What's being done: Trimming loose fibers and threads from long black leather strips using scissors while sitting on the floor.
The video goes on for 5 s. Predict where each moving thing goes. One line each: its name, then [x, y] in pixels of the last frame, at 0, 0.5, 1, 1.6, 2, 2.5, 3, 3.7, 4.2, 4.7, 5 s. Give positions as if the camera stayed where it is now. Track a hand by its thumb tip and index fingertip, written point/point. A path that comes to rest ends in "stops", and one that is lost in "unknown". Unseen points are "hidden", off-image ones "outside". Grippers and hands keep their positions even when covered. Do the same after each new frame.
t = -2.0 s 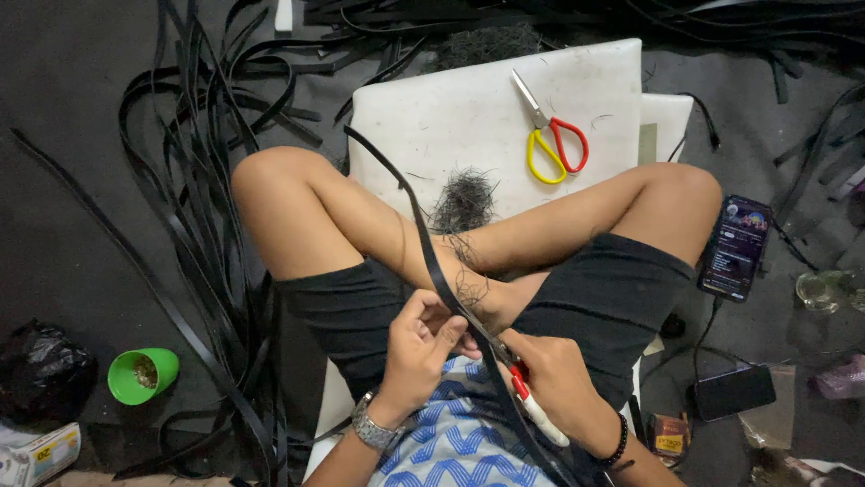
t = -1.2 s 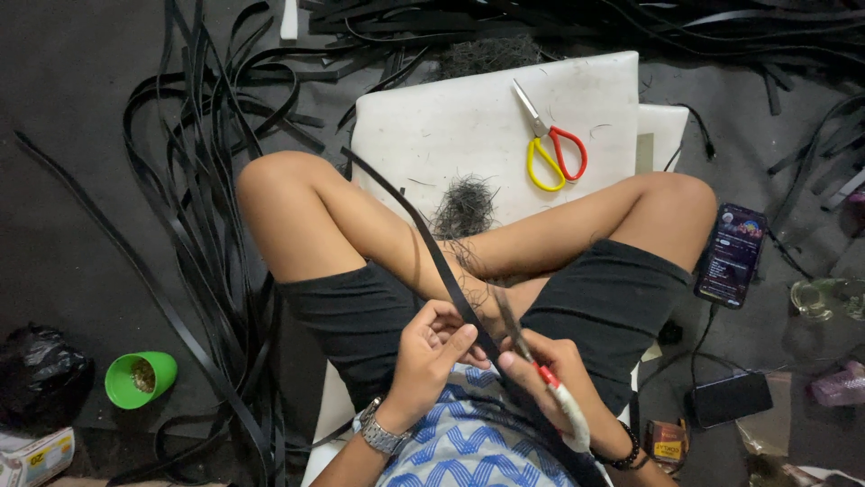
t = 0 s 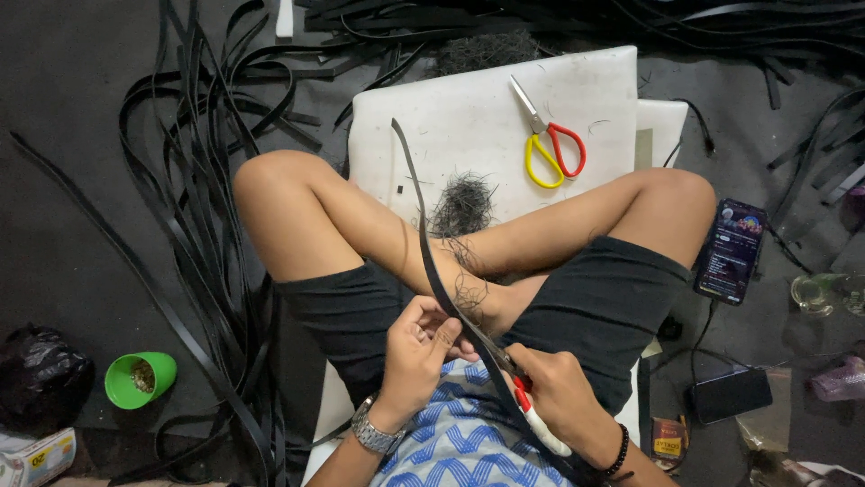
red and white handled scissors: [519, 387] [518, 382] [538, 382] [529, 396] [516, 385] [514, 384] [538, 378] [518, 386] [514, 381] [541, 373] [530, 386]
long black leather strip: [450, 308] [456, 313] [468, 317] [451, 305] [448, 310] [456, 321] [462, 321] [449, 304] [459, 319] [471, 328] [477, 352]
left hand: [458, 324]/[455, 317] [467, 334]/[464, 326] [467, 332]/[469, 323] [443, 299]/[439, 290] [449, 317]/[447, 310] [457, 330]/[454, 323] [459, 330]/[457, 323] [451, 312]/[443, 296] [461, 331]/[453, 315] [473, 339]/[461, 324] [436, 306]/[439, 291]
right hand: [496, 374]/[509, 378] [495, 369]/[510, 372] [499, 369]/[505, 381] [501, 387]/[509, 381] [491, 371]/[501, 369] [494, 371]/[503, 367] [506, 357]/[512, 383] [485, 379]/[491, 367] [500, 374]/[499, 363] [508, 351]/[509, 368] [496, 377]/[497, 381]

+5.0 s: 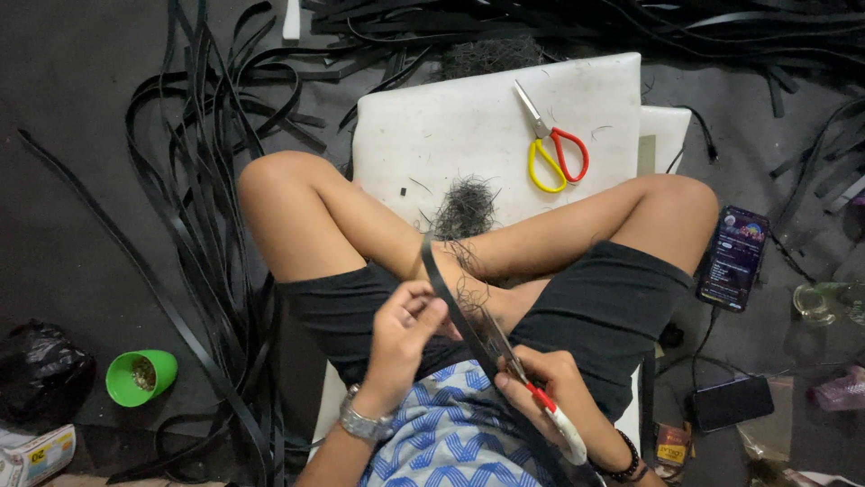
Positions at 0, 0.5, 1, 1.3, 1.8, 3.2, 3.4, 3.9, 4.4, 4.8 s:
red and white handled scissors: [532, 390] [520, 387] [520, 386] [518, 385] [517, 382] [513, 382] [513, 383] [513, 384] [513, 379] [523, 385]
long black leather strip: [480, 354] [462, 319] [464, 326] [470, 333] [481, 348] [471, 345] [471, 345] [470, 348] [476, 356] [479, 355]
left hand: [440, 308]/[442, 293] [448, 319]/[444, 304] [458, 329]/[454, 317] [464, 334]/[460, 321] [470, 344]/[469, 332] [448, 321]/[443, 318] [448, 323]/[443, 318] [446, 325]/[444, 319] [461, 341]/[458, 335] [448, 329]/[450, 318]
right hand: [499, 380]/[499, 384] [487, 382]/[498, 362] [496, 375]/[503, 373] [496, 375]/[503, 370] [497, 373]/[513, 368] [490, 370]/[503, 368] [497, 373]/[502, 373] [493, 372]/[504, 369] [494, 370]/[506, 370] [490, 377]/[494, 380]

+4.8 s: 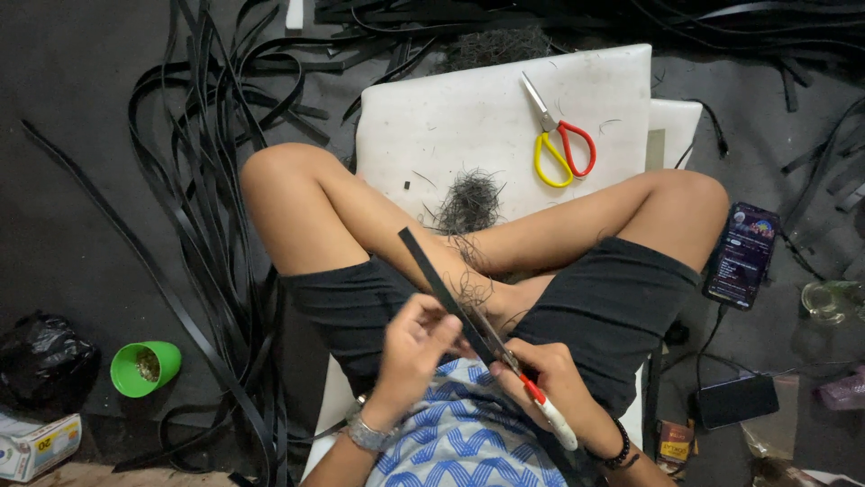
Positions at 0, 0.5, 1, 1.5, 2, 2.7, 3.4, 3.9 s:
red and white handled scissors: [527, 383] [517, 383] [513, 379] [516, 376] [529, 377] [507, 368] [513, 366] [554, 338]
long black leather strip: [484, 352] [481, 360] [481, 356] [491, 369] [482, 356] [486, 366] [492, 376] [505, 378]
left hand: [453, 325]/[455, 314] [444, 318]/[439, 312] [449, 323]/[447, 318] [463, 337]/[461, 334] [425, 298]/[423, 291] [447, 318]/[447, 314] [458, 331]/[456, 331] [451, 321]/[457, 314]
right hand: [494, 374]/[499, 377] [496, 374]/[505, 365] [500, 371]/[507, 371] [497, 363]/[508, 362] [488, 365]/[494, 377] [488, 357]/[499, 353] [495, 359]/[507, 358] [542, 327]/[555, 314]

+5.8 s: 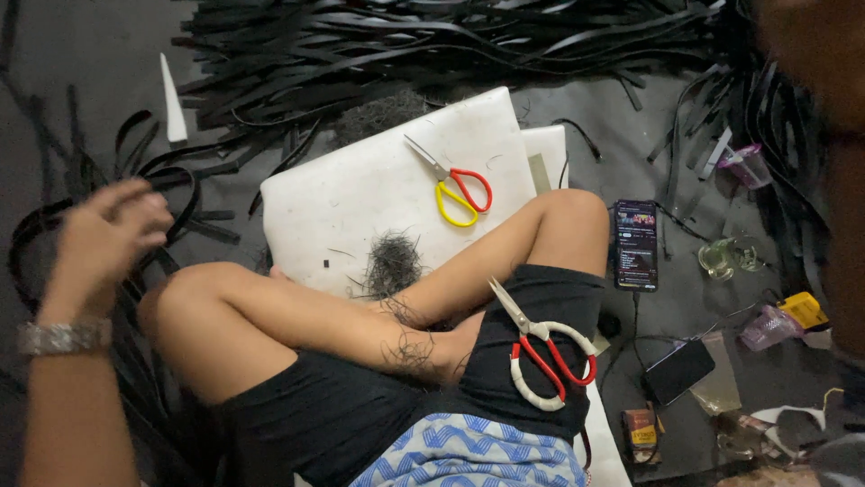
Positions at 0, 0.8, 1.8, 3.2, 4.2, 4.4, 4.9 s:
red and white handled scissors: [541, 346] [541, 346] [541, 346] [521, 336] stops
tuft of black fiber trimmings: [409, 352] [409, 352] [409, 352] [384, 294] [361, 249] hidden hidden
left hand: [146, 206]/[135, 189] [186, 264]/[171, 253] [165, 261]/[147, 250] [377, 285]/[390, 256] [351, 252]/[357, 239] [355, 272]/[354, 257] [378, 276]/[369, 261]
right hand: outside/[741, 16] [525, 212]/[546, 180] [529, 205]/[544, 175] [540, 298]/[541, 284] [533, 311]/[531, 304] [528, 316]/[530, 307] [514, 345]/[514, 310]

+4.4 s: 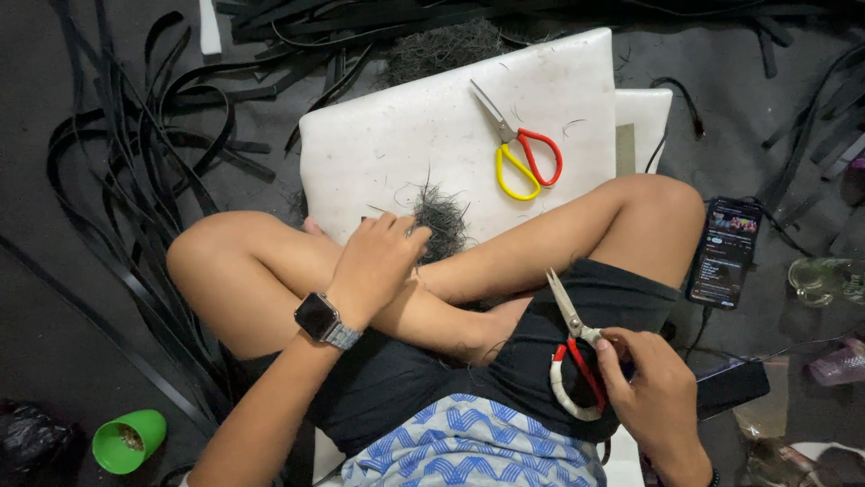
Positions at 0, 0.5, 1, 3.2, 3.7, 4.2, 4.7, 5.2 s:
red and white handled scissors: [578, 352] [577, 352] [600, 262] [576, 231] [522, 217] [472, 366] [428, 196] [500, 289]
long black leather strip: hidden hidden hidden hidden hidden [319, 75] [383, 111] [398, 157]
left hand: [412, 254]/[414, 238] [436, 258]/[428, 241] [243, 256]/[234, 227] unknown
right hand: [603, 346]/[607, 335] [574, 366]/[582, 326] [607, 249]/[561, 240] [545, 220]/[548, 207] [518, 256]/[447, 186] [451, 387]/[429, 378] [407, 184]/[397, 181] [476, 280]/[457, 275]

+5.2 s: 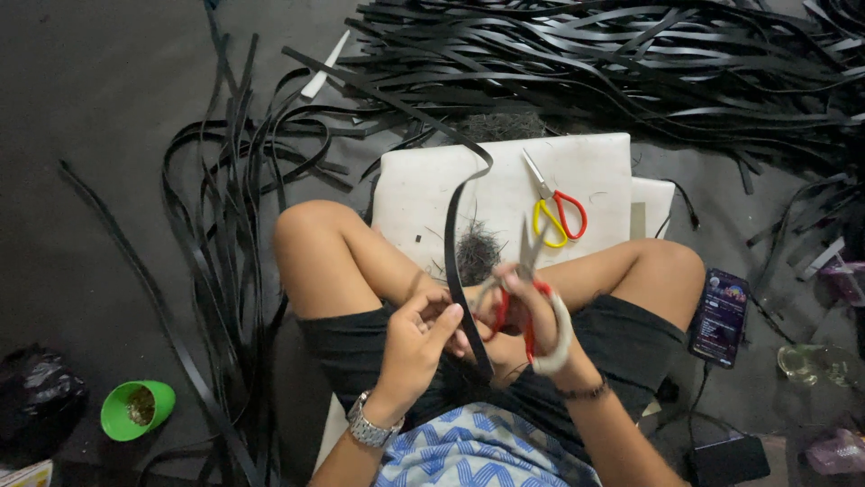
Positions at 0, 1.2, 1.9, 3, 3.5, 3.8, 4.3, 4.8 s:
red and white handled scissors: [527, 298] [527, 424] [527, 428] [542, 434] [540, 430] [543, 443] [528, 436] [531, 435]
long black leather strip: [473, 176] [460, 197] [463, 205] [488, 204] [478, 199] [454, 199] [458, 205] [459, 206]
left hand: [456, 314]/[460, 306] [468, 370]/[448, 327] [476, 383]/[457, 336] [490, 401]/[469, 349] [467, 355]/[461, 318] [458, 355]/[445, 321] [478, 382]/[463, 347] [486, 394]/[474, 359]
right hand: [514, 278]/[497, 276] [498, 422]/[507, 390] [500, 416]/[517, 409] [518, 425]/[518, 424] [513, 417]/[512, 416] [520, 440]/[518, 428] [509, 422]/[515, 414] [510, 420]/[517, 411]

